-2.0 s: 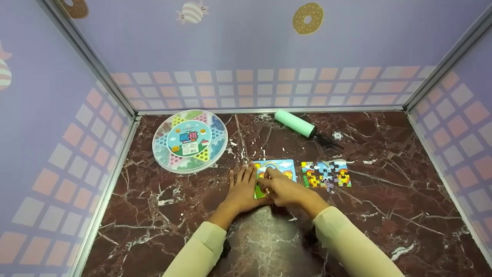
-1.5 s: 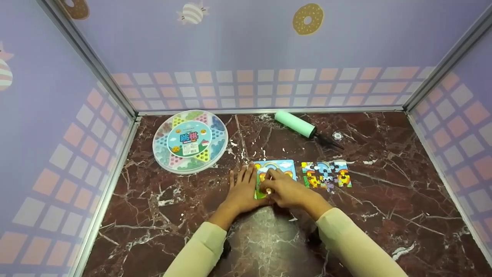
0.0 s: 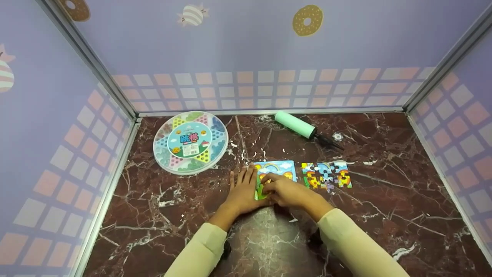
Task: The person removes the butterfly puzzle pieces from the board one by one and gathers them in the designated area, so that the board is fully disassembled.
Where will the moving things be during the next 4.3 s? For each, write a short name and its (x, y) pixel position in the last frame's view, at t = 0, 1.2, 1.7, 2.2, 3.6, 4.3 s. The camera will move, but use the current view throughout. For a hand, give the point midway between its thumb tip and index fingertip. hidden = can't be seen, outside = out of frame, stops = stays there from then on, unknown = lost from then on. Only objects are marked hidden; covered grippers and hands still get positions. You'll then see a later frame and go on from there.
green corner puzzle piece: (262, 192) (262, 192) (262, 192) (261, 192) (271, 188) (295, 188)
right hand: (262, 193) (264, 193) (260, 189) (257, 187) (269, 189) (292, 190)

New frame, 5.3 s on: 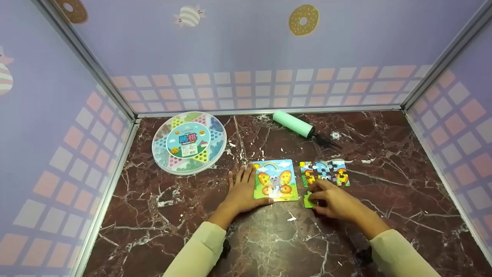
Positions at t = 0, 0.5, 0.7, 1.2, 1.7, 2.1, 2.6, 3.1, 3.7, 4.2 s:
right hand: (308, 201) (308, 200) (308, 201) (308, 200) (303, 198) (284, 192) (273, 187) stops

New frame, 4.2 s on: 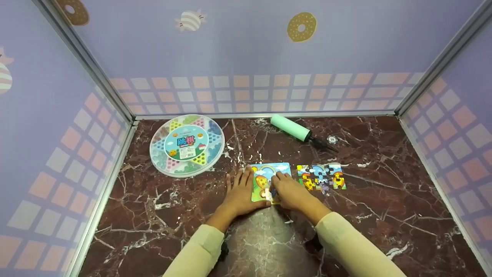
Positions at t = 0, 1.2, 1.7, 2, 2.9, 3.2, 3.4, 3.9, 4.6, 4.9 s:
butterfly lower body puzzle piece: (269, 195) (268, 194) (268, 193) (268, 192) (277, 187) (288, 187) (296, 187) (316, 193) (325, 200) (324, 199)
right hand: (273, 190) (269, 192) (269, 194) (265, 194) (280, 188) (290, 188) (297, 187) (317, 194) (325, 200) (324, 201)

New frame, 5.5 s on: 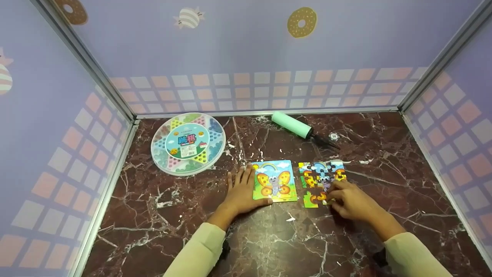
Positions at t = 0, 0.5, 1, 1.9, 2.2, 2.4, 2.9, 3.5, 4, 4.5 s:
right hand: (325, 199) (317, 193) (293, 187) (277, 188) (276, 189) (276, 188) (277, 189) (278, 190) (280, 192) (282, 191)

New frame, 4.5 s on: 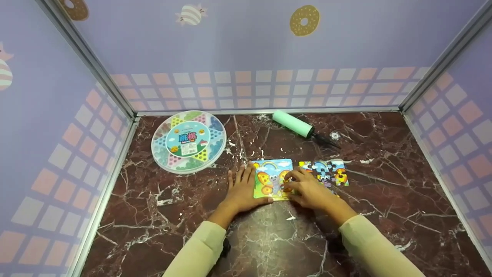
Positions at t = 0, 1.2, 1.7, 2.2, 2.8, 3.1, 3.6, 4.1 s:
orange wing corner puzzle piece: (289, 189) (306, 189) (318, 190) (334, 191) (342, 196) stops
right hand: (282, 190) (301, 185) (314, 186) (330, 189) (339, 195) stops

